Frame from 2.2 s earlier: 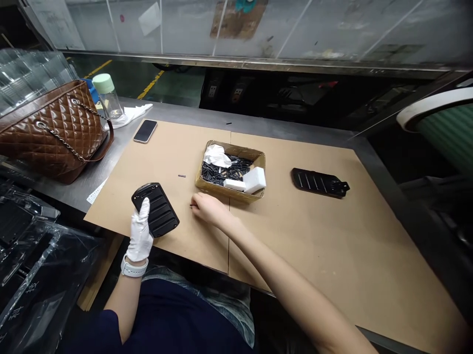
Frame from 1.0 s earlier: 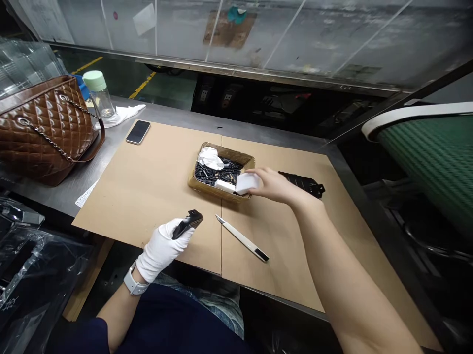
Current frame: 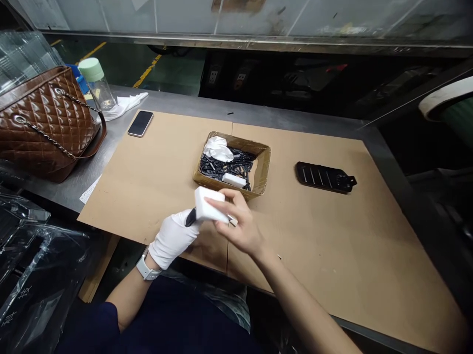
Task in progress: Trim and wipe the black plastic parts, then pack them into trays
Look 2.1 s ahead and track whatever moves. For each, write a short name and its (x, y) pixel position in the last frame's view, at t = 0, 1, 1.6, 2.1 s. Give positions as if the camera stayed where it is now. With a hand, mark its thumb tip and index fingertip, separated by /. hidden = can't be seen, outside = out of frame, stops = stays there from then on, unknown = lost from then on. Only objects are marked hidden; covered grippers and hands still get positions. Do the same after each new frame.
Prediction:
black ribbed plastic part: (191, 217) (194, 229) (191, 224) (173, 230)
white square sponge block: (210, 205) (209, 221) (215, 205) (190, 213)
left hand: (200, 220)/(202, 220) (204, 224)/(210, 219) (197, 227)/(201, 225) (187, 228)/(188, 222)
right hand: (214, 222)/(201, 204) (224, 223)/(207, 211) (220, 218)/(202, 202) (200, 221)/(184, 205)

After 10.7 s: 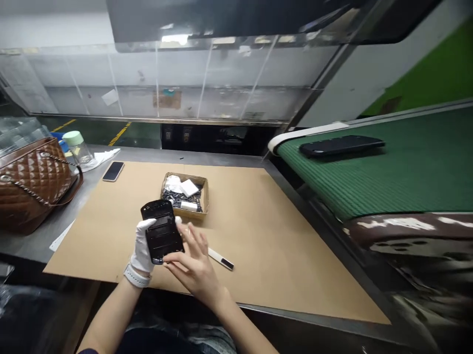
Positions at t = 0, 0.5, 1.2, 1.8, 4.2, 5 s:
black ribbed plastic part: (162, 231) (158, 236) (135, 228) (147, 247) hidden (158, 251)
white utility knife: (218, 258) (218, 258) (218, 258) (191, 239) hidden hidden
left hand: (153, 216)/(170, 214) (144, 225)/(166, 219) (122, 213)/(139, 204) (123, 229)/(148, 214) unknown
right hand: (165, 261)/(163, 253) (155, 250)/(176, 218) (174, 221)/(167, 210) (189, 241)/(185, 227) (157, 242)/(149, 221) (167, 228)/(167, 225)

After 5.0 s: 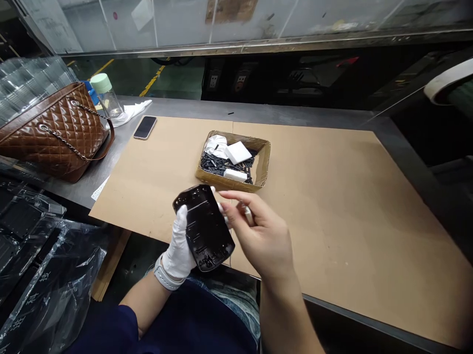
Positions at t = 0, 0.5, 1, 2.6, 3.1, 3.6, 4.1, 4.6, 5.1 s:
black ribbed plastic part: (204, 227) (185, 199) (179, 195) (179, 198) (179, 206) (179, 204) (181, 204) (172, 191) (161, 178)
crumpled white cloth: (216, 147) (216, 147) (216, 147) (200, 158) (179, 188) (174, 186) (175, 185) (202, 176) (187, 182)
left hand: (183, 204)/(213, 196) (186, 196)/(186, 190) (181, 196)/(182, 197) (179, 191)/(180, 186) (184, 199)/(181, 199) (182, 198)/(182, 196) (184, 198)/(184, 195) unknown
right hand: (222, 204)/(220, 200) (246, 175)/(247, 164) (215, 153)/(216, 153) (208, 140)/(206, 151) (181, 173)/(168, 179) (173, 174)/(161, 178) (174, 175)/(164, 184) (172, 167)/(167, 177) (196, 172)/(181, 164)

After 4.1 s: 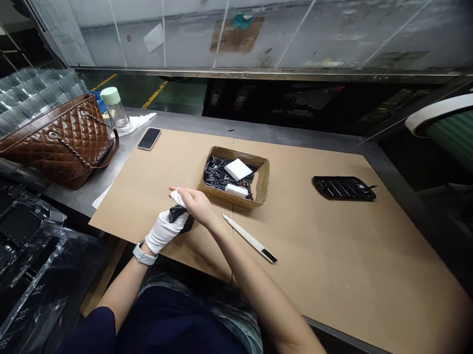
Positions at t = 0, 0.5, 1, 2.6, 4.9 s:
black ribbed plastic part: (182, 217) (174, 205) (165, 191) (178, 222) (187, 216)
white square sponge block: (238, 169) (238, 169) (238, 169) (194, 210) (206, 205)
crumpled white cloth: (178, 199) (204, 191) (189, 196) (175, 167) (175, 167)
right hand: (177, 188)/(167, 197) (175, 181)/(169, 190) (199, 187)/(184, 177) (187, 220)/(183, 215) (195, 212)/(193, 209)

